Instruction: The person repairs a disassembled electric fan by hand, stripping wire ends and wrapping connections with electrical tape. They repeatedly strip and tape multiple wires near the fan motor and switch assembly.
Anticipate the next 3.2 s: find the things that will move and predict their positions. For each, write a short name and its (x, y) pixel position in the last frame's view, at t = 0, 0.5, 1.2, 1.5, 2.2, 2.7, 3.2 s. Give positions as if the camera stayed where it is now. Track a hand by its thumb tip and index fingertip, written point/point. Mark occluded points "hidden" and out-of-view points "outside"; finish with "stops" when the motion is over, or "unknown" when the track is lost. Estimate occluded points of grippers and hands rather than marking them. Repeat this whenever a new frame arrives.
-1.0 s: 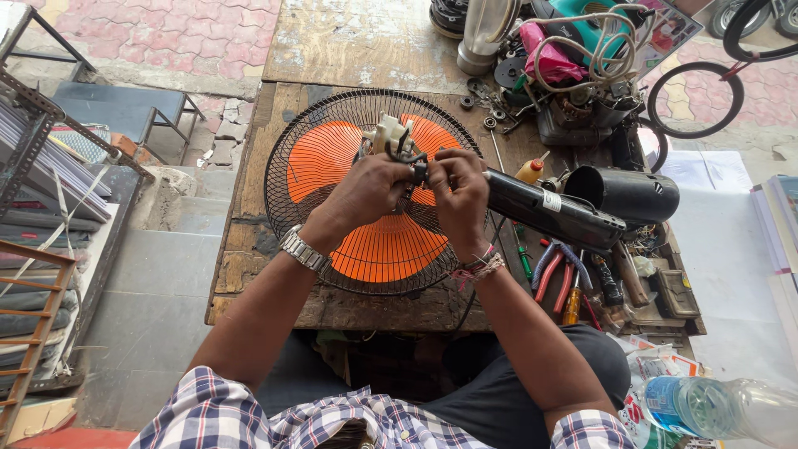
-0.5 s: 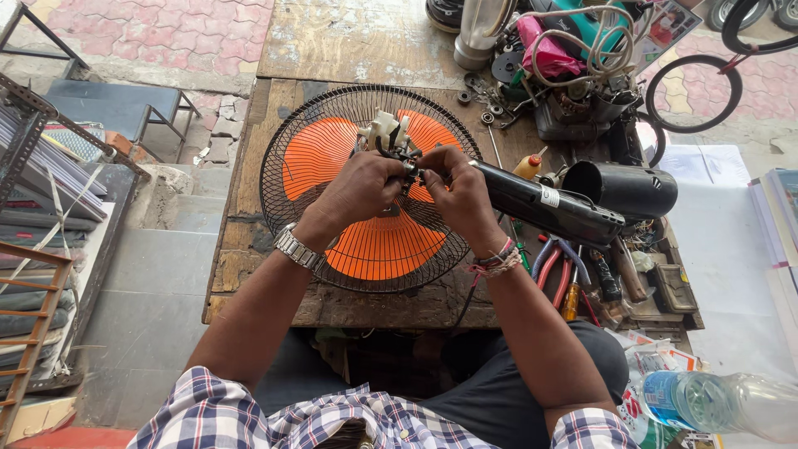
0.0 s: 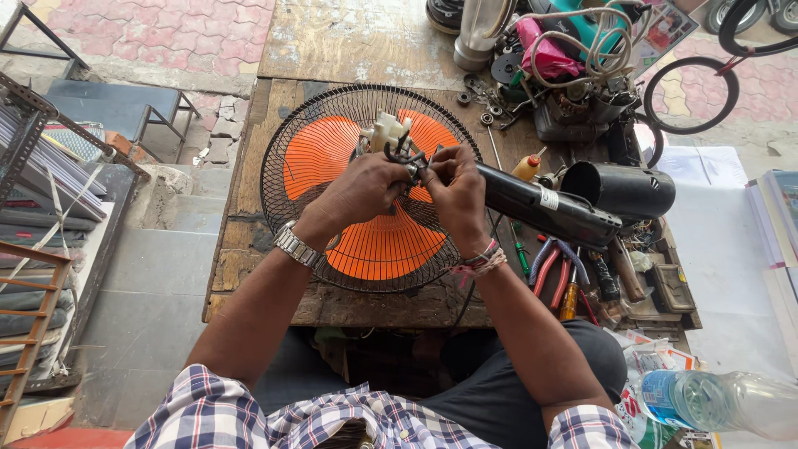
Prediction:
left hand: (406, 187)/(411, 183) (402, 184)/(407, 182) (402, 171)/(406, 170) (405, 182)/(415, 178) (402, 183)/(407, 184) (403, 182)/(409, 179) (401, 175)/(405, 175)
right hand: (425, 170)/(438, 159) (416, 185)/(414, 176) (416, 185)/(418, 171) (418, 175)/(421, 167) (411, 195)/(411, 186) (412, 189)/(414, 180) (433, 180)/(433, 161)

